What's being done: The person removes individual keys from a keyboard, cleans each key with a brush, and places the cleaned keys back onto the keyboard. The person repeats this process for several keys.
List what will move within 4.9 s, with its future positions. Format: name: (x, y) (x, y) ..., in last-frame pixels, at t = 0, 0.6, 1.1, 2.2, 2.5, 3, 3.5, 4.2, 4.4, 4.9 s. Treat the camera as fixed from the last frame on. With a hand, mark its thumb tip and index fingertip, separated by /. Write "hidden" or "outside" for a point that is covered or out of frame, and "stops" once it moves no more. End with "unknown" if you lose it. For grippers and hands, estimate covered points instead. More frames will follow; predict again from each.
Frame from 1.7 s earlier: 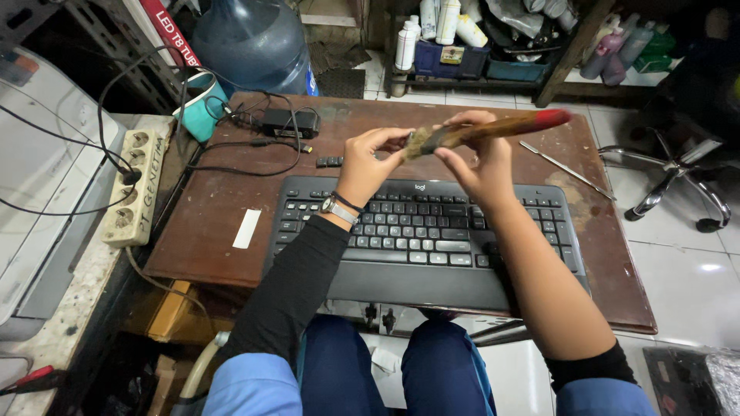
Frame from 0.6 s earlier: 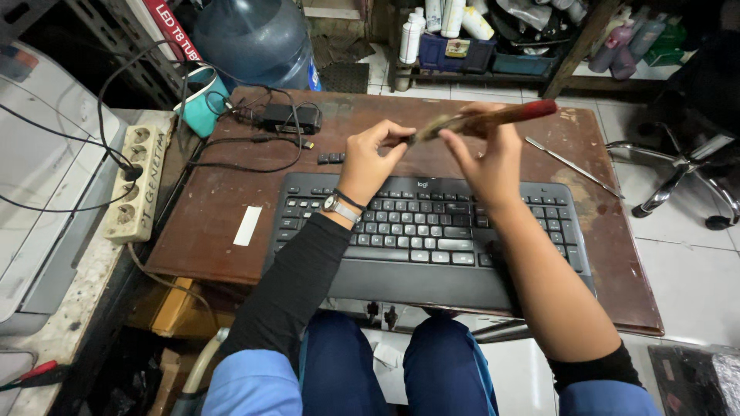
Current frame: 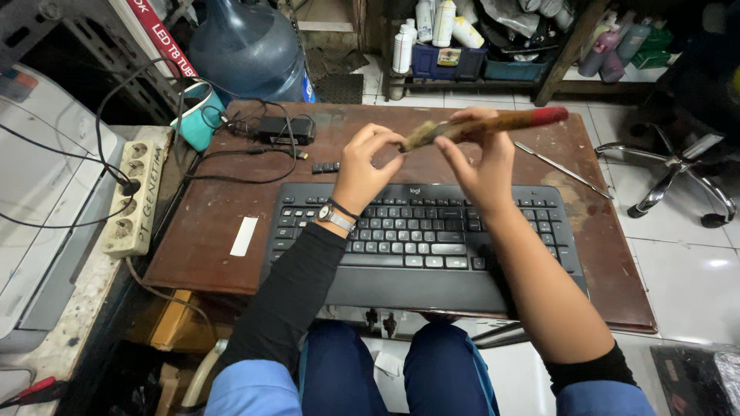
wooden paintbrush with red tip: (480, 127) (469, 128) (490, 108) (457, 158) stops
black keycap: (402, 148) (398, 150) (399, 145) (403, 166) (382, 189) (351, 178) (354, 190) (356, 205) stops
left hand: (402, 152)/(405, 140) (401, 151)/(404, 142) (398, 149)/(403, 138) (399, 175)/(401, 157) (361, 188)/(362, 175) (351, 189)/(349, 190) (348, 203)/(348, 195) (350, 212)/(350, 203) stops
right hand: (437, 137)/(458, 120) (427, 142)/(448, 122) (459, 126)/(485, 89) (405, 175)/(402, 159) (385, 197)/(381, 184) (359, 183)/(350, 157) (362, 204)/(352, 182) (362, 214)/(363, 202) stops

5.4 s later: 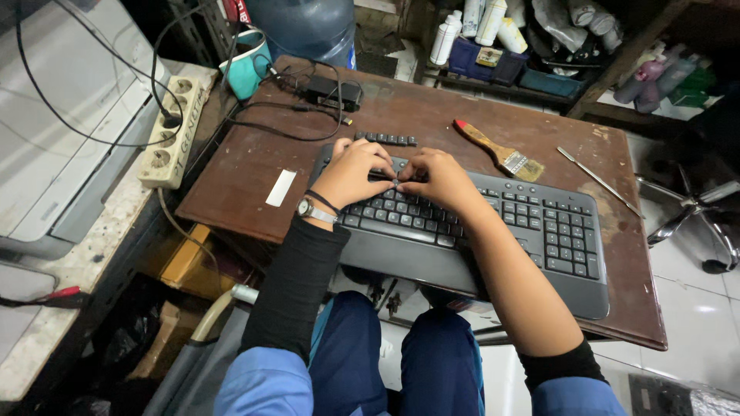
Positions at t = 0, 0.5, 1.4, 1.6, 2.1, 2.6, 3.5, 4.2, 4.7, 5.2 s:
wooden paintbrush with red tip: (499, 153) (499, 153) (499, 153) (499, 153) (499, 152) (573, 64) (553, 128) (523, 127) (533, 119) (530, 126)
black keycap: (412, 141) (412, 141) (412, 141) (412, 141) (412, 141) (412, 136) (462, 137) (460, 140) (463, 142) (458, 137)
left hand: (389, 186)/(390, 180) (390, 187)/(390, 184) (387, 187)/(385, 187) (388, 177)/(388, 178) (412, 145)/(414, 132) (415, 148)/(414, 132) (465, 146)/(470, 126) (467, 144)/(464, 132) (471, 147)/(467, 134) (462, 146)/(465, 127)
right hand: (399, 190)/(404, 179) (402, 186)/(407, 184) (401, 186)/(407, 188) (405, 179)/(410, 177) (502, 170)/(518, 156) (540, 101)/(578, 82) (498, 124)/(525, 114) (481, 126)/(501, 119) (495, 125)/(515, 123) (486, 125)/(502, 116)

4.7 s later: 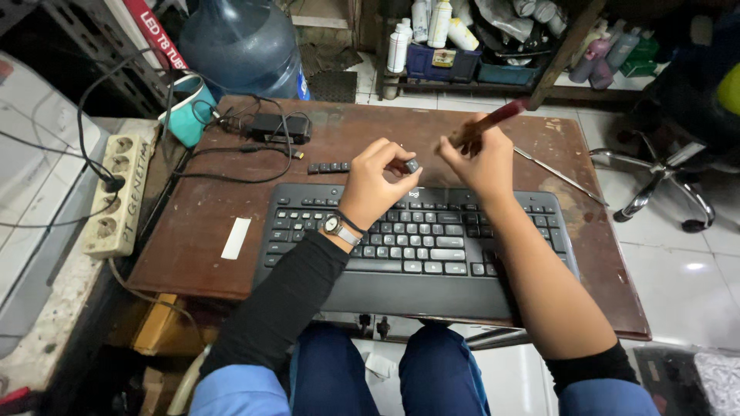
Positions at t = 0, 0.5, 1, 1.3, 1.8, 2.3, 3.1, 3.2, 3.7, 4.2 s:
wooden paintbrush with red tip: (476, 129) (474, 138) (482, 144) (466, 141) (466, 147) (471, 146) (491, 142) (501, 141) (483, 128) (439, 155)
black keycap: (410, 165) (407, 160) (406, 157) (414, 166) (401, 159) (403, 157) stops
left hand: (419, 169)/(412, 156) (412, 168)/(410, 149) (410, 163)/(408, 150) (416, 172)/(419, 156) (406, 167)/(408, 146) (407, 164)/(407, 144) (406, 161)/(406, 136) (408, 162)/(408, 139) stops
right hand: (441, 141)/(460, 136) (431, 144)/(445, 132) (425, 150)/(438, 133) (438, 154)/(455, 135) (436, 151)/(451, 135) (433, 146)/(448, 145) (441, 140)/(475, 98) (445, 139)/(478, 103) (443, 142)/(461, 125) (429, 188)/(423, 168)

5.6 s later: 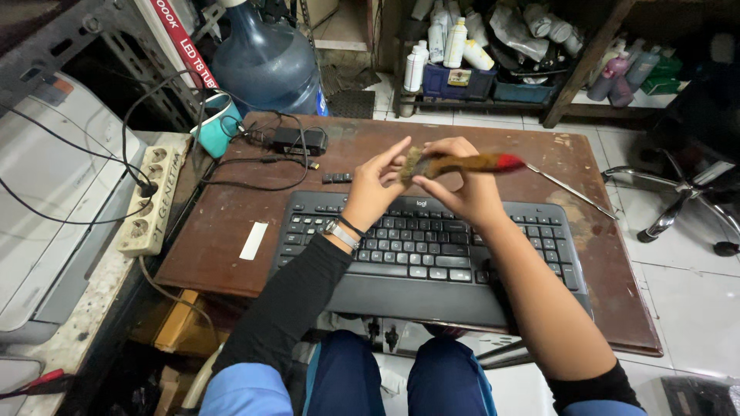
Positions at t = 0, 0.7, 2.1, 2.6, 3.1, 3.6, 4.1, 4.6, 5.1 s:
wooden paintbrush with red tip: (457, 164) (476, 147) (498, 146) (489, 158) (471, 150) (474, 165) (475, 174) stops
black keycap: hidden (412, 175) (410, 160) (405, 158) (405, 163) (405, 167) (406, 174) (360, 219) (352, 219)
left hand: (413, 181)/(408, 138) (416, 185)/(410, 142) (415, 170)/(413, 152) (405, 158)/(408, 150) (406, 161)/(411, 155) (409, 176)/(406, 141) (408, 184)/(411, 149) (334, 189)/(338, 180) (336, 192)/(324, 205)
right hand: (414, 179)/(428, 165) (433, 157)/(451, 145) (450, 149)/(463, 142) (432, 165)/(455, 147) (434, 155)/(455, 138) (471, 176)/(475, 159) (403, 183)/(404, 167) (361, 223)/(362, 212) (355, 223)/(357, 215)

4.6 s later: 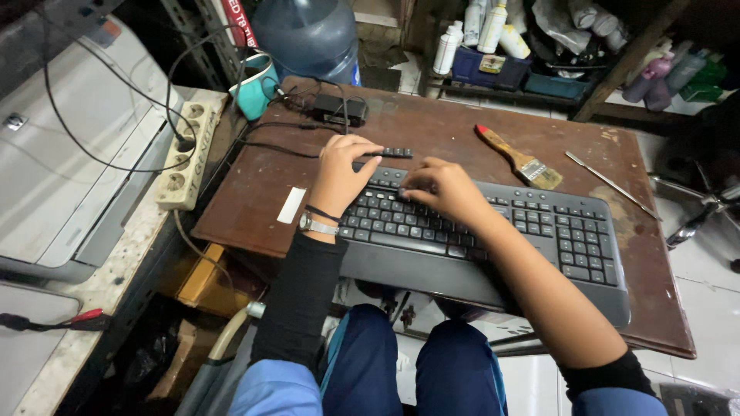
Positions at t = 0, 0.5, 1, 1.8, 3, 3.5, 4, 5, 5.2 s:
wooden paintbrush with red tip: (519, 159) (519, 159) (519, 159) (511, 156) (588, 123) (551, 166) (565, 143) (583, 127) (582, 154)
black keycap: (407, 153) (407, 153) (407, 153) hidden (482, 143) hidden hidden (486, 139) (483, 140)
left hand: (378, 160)/(383, 151) (380, 164)/(366, 176) (381, 164)/(368, 175) (408, 164)/(406, 140) (492, 153)/(487, 106) (495, 149)/(487, 101) (488, 149)/(491, 105) (495, 146)/(495, 108) (483, 151)/(494, 112)
right hand: (403, 197)/(405, 186) (394, 197)/(395, 190) (395, 194)/(395, 192) (508, 173)/(519, 157) (546, 126)/(580, 117) (489, 167)/(523, 148) (509, 142)/(534, 133) (531, 127)/(550, 120) (522, 151)/(548, 132)

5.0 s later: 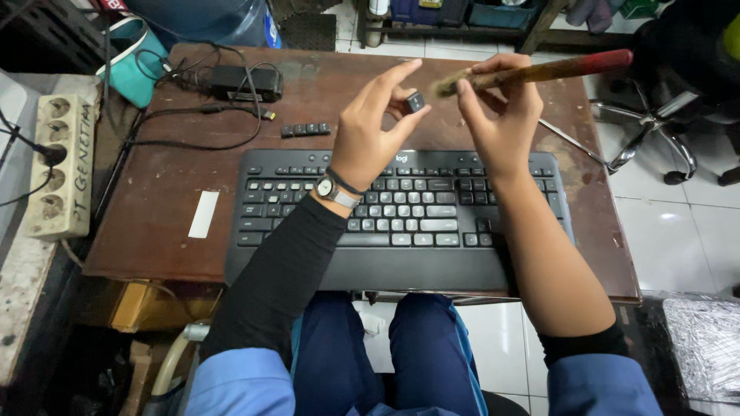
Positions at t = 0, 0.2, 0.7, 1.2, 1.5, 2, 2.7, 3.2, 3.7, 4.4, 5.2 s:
wooden paintbrush with red tip: (523, 75) (522, 115) (492, 132) (484, 121) (533, 61) (537, 67) (542, 76) (533, 93) (520, 62) (458, 139) (446, 136)
black keycap: (414, 102) (412, 101) (414, 100) (416, 99) (417, 98) (428, 90) (428, 100) (424, 89) (428, 110) (397, 94) (423, 102)
left hand: (426, 109)/(417, 63) (414, 115)/(416, 66) (426, 113)/(417, 66) (426, 116)/(425, 67) (431, 106)/(428, 67) (424, 101)/(437, 74) (430, 104)/(432, 90) (421, 97)/(427, 83) (422, 108)/(430, 88) (387, 89)/(395, 74) (424, 109)/(424, 64)
right hand: (463, 81)/(484, 71) (451, 119)/(479, 90) (425, 142)/(451, 109) (413, 133)/(439, 103) (467, 71)/(491, 61) (476, 76)/(491, 64) (478, 74)/(506, 61) (457, 100)/(485, 80) (457, 77)/(485, 62) (442, 141)/(456, 139) (433, 106)/(429, 85)

